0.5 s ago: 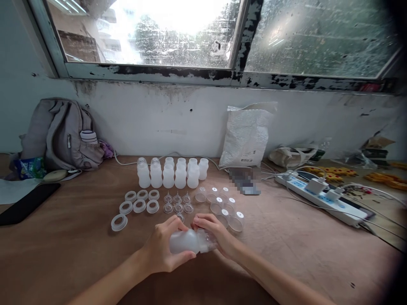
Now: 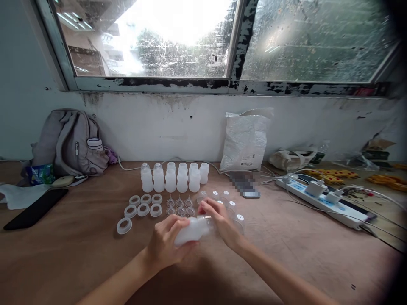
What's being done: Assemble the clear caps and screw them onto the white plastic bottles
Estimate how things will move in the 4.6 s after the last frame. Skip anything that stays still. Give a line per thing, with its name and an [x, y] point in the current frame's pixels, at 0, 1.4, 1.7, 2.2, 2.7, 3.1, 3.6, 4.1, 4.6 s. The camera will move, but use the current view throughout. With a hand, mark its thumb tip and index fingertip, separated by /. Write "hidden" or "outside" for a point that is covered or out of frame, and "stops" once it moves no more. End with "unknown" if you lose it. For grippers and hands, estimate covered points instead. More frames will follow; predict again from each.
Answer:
white baby bottle with clear cap: [193, 230] [161, 164] stops
translucent screw ring: [124, 225] [124, 225] [124, 225] [124, 225] [128, 221] [158, 223] [182, 228] [188, 220] [189, 223]
clear bottle nipple: [182, 221] [182, 221] [182, 221] [182, 221] [180, 221] [181, 230] [182, 227] [189, 216] [190, 220]
left hand: [195, 243]/[190, 226] [159, 211]/[155, 200] [158, 212]/[155, 202] [158, 206]/[155, 198] [131, 224]/[134, 213] [162, 230]/[165, 216] [187, 240]/[189, 224] [188, 206]/[189, 209] [189, 222]/[190, 216]
right hand: [200, 203]/[201, 216] [158, 157]/[158, 155] [156, 160]/[158, 156] [173, 191]/[171, 191] [183, 222]/[182, 219] [188, 235]/[183, 227] [194, 220]/[190, 217] stops

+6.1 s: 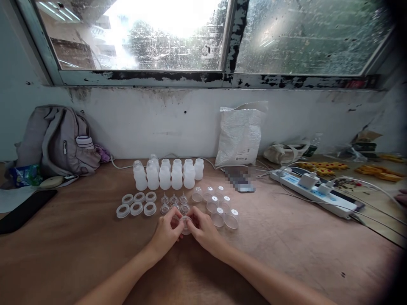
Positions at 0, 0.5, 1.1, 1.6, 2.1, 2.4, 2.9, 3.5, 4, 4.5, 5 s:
white plastic bottle: [165, 164] [165, 164] [165, 164] [165, 164] [165, 164] [165, 164] [165, 164] [165, 164] [166, 164] [166, 165] [163, 144]
translucent screw ring: [185, 225] [184, 219] [184, 221] [185, 225] [180, 223] [182, 221] [183, 224] [181, 217] [180, 222] [182, 226] [187, 222]
left hand: [186, 219]/[183, 223] [184, 222]/[183, 216] [184, 219]/[183, 217] [184, 219]/[183, 221] [184, 218]/[180, 215] [183, 217]/[182, 211] [181, 214]/[186, 213] [187, 221]/[184, 211] [175, 158]/[175, 160] [177, 155]/[176, 152] [162, 138]/[163, 136]
right hand: [187, 219]/[188, 223] [191, 223]/[186, 217] [188, 218]/[186, 217] [186, 218]/[186, 221] [189, 215]/[186, 209] [189, 210]/[191, 218] [188, 211]/[196, 226] [190, 212]/[193, 220] [189, 218]/[191, 223] [190, 222]/[190, 226] [194, 217]/[192, 219]

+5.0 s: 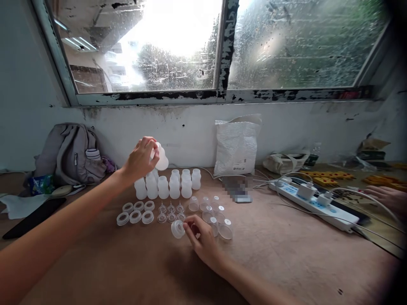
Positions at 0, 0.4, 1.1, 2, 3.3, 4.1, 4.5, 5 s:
white plastic bottle: [159, 157] [174, 230] [175, 226] [163, 221] [162, 225] [164, 230] [170, 233] [170, 229]
translucent screw ring: [178, 229] [189, 216] [187, 215] [181, 217] [180, 223] [182, 227] [188, 231] [188, 226]
clear bottle nipple: [182, 226] [192, 215] [191, 213] [187, 216] [186, 222] [190, 227] [192, 226] [194, 226]
left hand: [157, 152]/[159, 150] [175, 224]/[179, 222] [182, 242]/[181, 224] [166, 219]/[167, 215] [167, 223]/[167, 219] [169, 223]/[170, 225] [172, 241]/[176, 224] [173, 228]/[174, 223]
right hand: [185, 225]/[184, 227] [199, 214]/[195, 211] [197, 215]/[195, 213] [190, 215]/[190, 213] [190, 217]/[194, 228] [179, 232]/[182, 224] [186, 218]/[194, 239] [190, 211]/[184, 231]

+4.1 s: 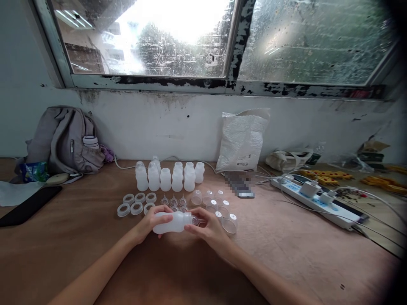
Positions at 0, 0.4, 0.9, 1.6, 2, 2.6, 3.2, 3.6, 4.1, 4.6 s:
white plastic bottle: [169, 223] [175, 226] [175, 222] [179, 239] [181, 209] [168, 204] [156, 202] stops
translucent screw ring: [188, 221] [194, 225] [194, 220] [192, 215] [188, 196] [179, 192] [169, 192] [169, 192] [170, 195] [171, 195]
clear bottle nipple: [196, 221] [198, 221] [201, 220] [199, 207] [192, 198] [184, 188] [174, 188] [174, 188] [176, 191] [177, 191]
clear dome cap: [196, 197] [196, 197] [196, 197] [196, 197] [196, 197] [196, 197] [192, 176] [182, 181] [179, 188] [177, 189]
left hand: [174, 217]/[174, 218] [177, 235]/[181, 217] [179, 222]/[179, 216] [183, 243]/[194, 241] [186, 219]/[185, 204] [174, 211]/[166, 201] [159, 204]/[157, 199] stops
right hand: [185, 226]/[187, 218] [192, 212]/[200, 233] [197, 205]/[189, 225] [184, 213]/[180, 200] [180, 190]/[179, 185] [189, 172]/[189, 178] [194, 180]/[190, 173] [187, 181]/[182, 174] [180, 182]/[187, 193] [181, 187]/[177, 178]

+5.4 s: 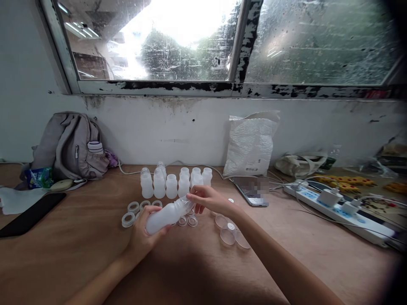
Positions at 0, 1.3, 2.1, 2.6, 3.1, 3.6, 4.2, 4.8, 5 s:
white plastic bottle: [162, 219] [165, 235] [165, 242] [170, 231] [171, 243] [164, 225] [178, 153] [173, 164] [172, 166]
translucent screw ring: [180, 208] [187, 227] [189, 233] [189, 220] [190, 230] [182, 210] [188, 147] hidden hidden
clear bottle nipple: [186, 204] [196, 225] [197, 230] [197, 216] [198, 225] [190, 206] hidden hidden hidden
clear dome cap: [188, 203] [198, 224] [197, 228] [198, 215] [198, 225] [190, 206] [193, 146] hidden hidden
left hand: [168, 223]/[161, 211] [169, 243]/[166, 227] [170, 250]/[166, 235] [175, 237]/[170, 222] [177, 251]/[171, 233] [170, 230]/[161, 216] [157, 211]/[157, 204] [156, 214]/[159, 211] [158, 217]/[160, 212]
right hand: [187, 195]/[191, 202] [185, 191]/[181, 219] [185, 193]/[184, 226] [195, 181]/[190, 200] [185, 191]/[184, 213] [190, 188]/[191, 195] [188, 149]/[193, 139] unknown

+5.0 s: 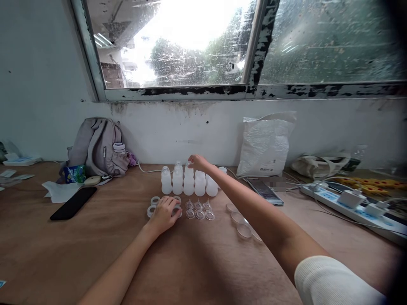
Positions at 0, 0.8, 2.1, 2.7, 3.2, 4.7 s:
translucent screw ring: [177, 212] [183, 212] [208, 228] [211, 222] [210, 223] [213, 233]
clear bottle nipple: [209, 215] [211, 214] [207, 227] [210, 220] [209, 221] [212, 230]
left hand: [180, 210]/[181, 206] [187, 216]/[186, 208] [211, 236]/[212, 223] [208, 219]/[206, 215] [208, 228]/[209, 222] [210, 227]/[209, 230]

